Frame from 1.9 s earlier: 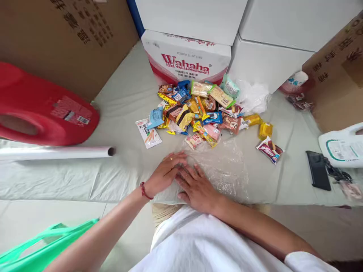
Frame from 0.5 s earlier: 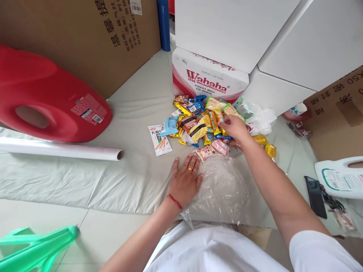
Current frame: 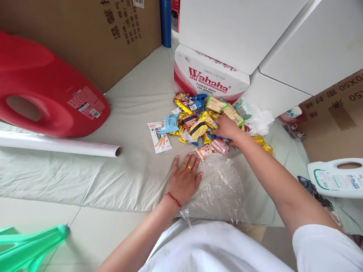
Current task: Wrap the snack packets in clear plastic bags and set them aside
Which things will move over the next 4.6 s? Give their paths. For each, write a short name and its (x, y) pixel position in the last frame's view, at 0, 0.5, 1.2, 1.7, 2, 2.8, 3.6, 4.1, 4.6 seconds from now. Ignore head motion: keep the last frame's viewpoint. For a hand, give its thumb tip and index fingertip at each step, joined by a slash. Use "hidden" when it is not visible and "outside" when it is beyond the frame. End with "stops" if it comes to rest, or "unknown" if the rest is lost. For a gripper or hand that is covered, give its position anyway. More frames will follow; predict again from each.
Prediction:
bunch of yellow snack sticks: (210, 121) (285, 107) (216, 182) (215, 184) (213, 187) (216, 187) (222, 188) stops
single yellow snack stick: (209, 139) (209, 139) (209, 139) (209, 139) (209, 139) (209, 139) (206, 137) (223, 158) (212, 171)
left hand: (202, 172)/(202, 158) (203, 172)/(202, 158) (199, 170)/(201, 157) (197, 171)/(199, 158) (195, 174)/(196, 161) stops
right hand: (213, 131)/(216, 124) (256, 127)/(254, 123) (216, 187)/(212, 176) (208, 189)/(204, 175) (208, 196)/(204, 177) (215, 194)/(211, 176) (206, 142)/(208, 135) (235, 161)/(229, 155) (203, 199)/(196, 174)

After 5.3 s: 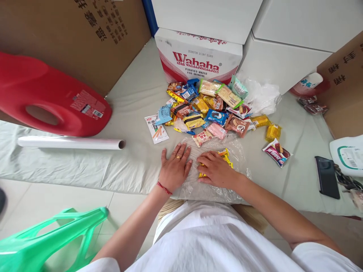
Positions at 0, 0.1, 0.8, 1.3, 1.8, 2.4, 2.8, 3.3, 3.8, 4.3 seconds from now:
clear plastic sheet: (217, 174) (217, 174) (217, 174) (217, 174) (208, 162) (205, 158) (207, 156) (204, 160) (210, 165) (215, 164)
single yellow snack stick: (220, 154) (220, 154) (212, 160) (214, 155) (214, 155) (214, 155) (214, 155) (207, 155) (210, 159) (211, 158)
left hand: (190, 161)/(192, 147) (191, 161)/(192, 147) (185, 160)/(186, 147) (181, 207)/(193, 186) (183, 180)/(187, 182) (213, 195)/(224, 191) (211, 169)/(216, 162) (208, 168)/(211, 163) (170, 164)/(172, 156) (198, 167)/(200, 170)
right hand: (199, 182)/(198, 171) (199, 184)/(195, 167) (214, 190)/(211, 167) (242, 196)/(235, 195) (235, 157)/(234, 163) (230, 151)/(235, 159) (216, 140)/(213, 132) (216, 156)/(214, 158) (217, 176)/(203, 170) (212, 182)/(203, 170)

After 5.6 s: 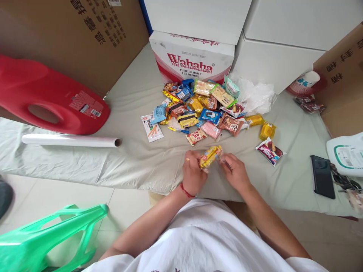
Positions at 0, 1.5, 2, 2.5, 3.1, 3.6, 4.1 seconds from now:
clear plastic sheet: (211, 157) (312, 109) (310, 107) stops
bunch of yellow snack sticks: (210, 157) (312, 109) (310, 107) stops
clear plastic sheet: hidden hidden (255, 88) (255, 88) (257, 94) (193, 136) (194, 138)
right hand: (221, 160)/(219, 163) (304, 98)/(306, 96) unknown

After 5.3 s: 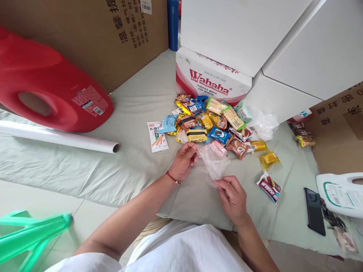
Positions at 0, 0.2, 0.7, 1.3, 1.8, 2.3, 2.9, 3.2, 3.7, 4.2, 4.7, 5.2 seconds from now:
clear plastic sheet: (213, 162) (209, 166) (210, 167) (225, 175) (224, 209) (223, 222) (217, 206) (220, 199) (216, 196) (212, 192) (212, 194) (208, 192)
left hand: (199, 146)/(196, 150) (200, 149)/(197, 150) (199, 150)/(198, 151) (201, 159)/(203, 160) (185, 213)/(201, 218) (197, 224)/(209, 229) (165, 232)/(179, 230) (202, 198)/(193, 175) (189, 166)/(185, 170) (181, 163)/(178, 166) (173, 170)/(168, 166) (198, 170)/(198, 157)
right hand: (218, 188)/(211, 183) (228, 176)/(221, 177) (230, 161)/(229, 162) (256, 181)/(256, 183) (254, 180)/(254, 183) (223, 203)/(220, 200) (227, 169)/(229, 172) (219, 164)/(219, 168) (220, 158)/(217, 157) (235, 238)/(229, 237) (190, 188)/(188, 178) (213, 200)/(215, 182)

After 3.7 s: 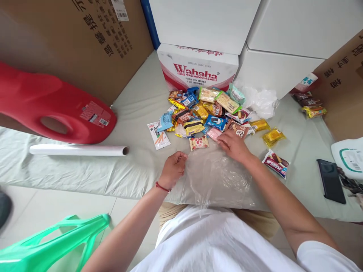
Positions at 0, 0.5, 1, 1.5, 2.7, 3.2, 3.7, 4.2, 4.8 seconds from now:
brown snack packet: (184, 116) (184, 116) (184, 116) (184, 116) (184, 116) (205, 114) (206, 175) (208, 173) hidden
blue snack packet with barcode: (190, 100) (190, 100) (190, 100) (190, 100) (190, 100) (190, 100) (190, 100) (188, 96) (209, 176)
left hand: (190, 154)/(188, 159) (183, 153)/(181, 156) (175, 160)/(171, 157) (201, 158)/(199, 146) (200, 157)/(202, 146) stops
right hand: (218, 142)/(216, 143) (243, 213)/(237, 212) (194, 175)/(192, 166) (219, 183)/(218, 166) (189, 110)/(184, 107) (199, 119)/(199, 106) (205, 179)/(199, 167) (188, 100)/(187, 99) (212, 182)/(204, 169)

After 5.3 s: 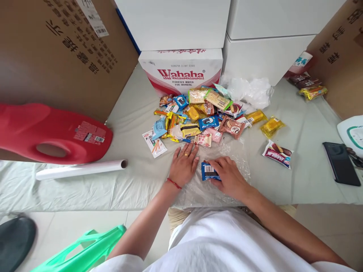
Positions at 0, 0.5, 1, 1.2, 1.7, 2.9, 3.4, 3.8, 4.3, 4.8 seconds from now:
clear plastic sheet: (214, 175) (214, 175) (214, 175) (210, 180) (208, 181) (207, 171) (202, 170) (199, 166) (201, 167) (215, 173)
left hand: (198, 158)/(199, 146) (188, 155)/(190, 146) (204, 178)/(212, 172) (202, 177)/(209, 171) (187, 183)/(197, 176) (203, 176)/(210, 175) (188, 185)/(196, 182) (158, 155)/(158, 161) (189, 162)/(189, 167) (211, 175)/(212, 183)
right hand: (211, 180)/(208, 163) (212, 143)/(212, 131) (214, 149)/(211, 150) (213, 175)/(206, 173) (213, 181)/(208, 180) (217, 160)/(216, 163) (213, 161)/(214, 163) (214, 163)/(214, 165) (209, 168)/(201, 166) (222, 164)/(214, 161)

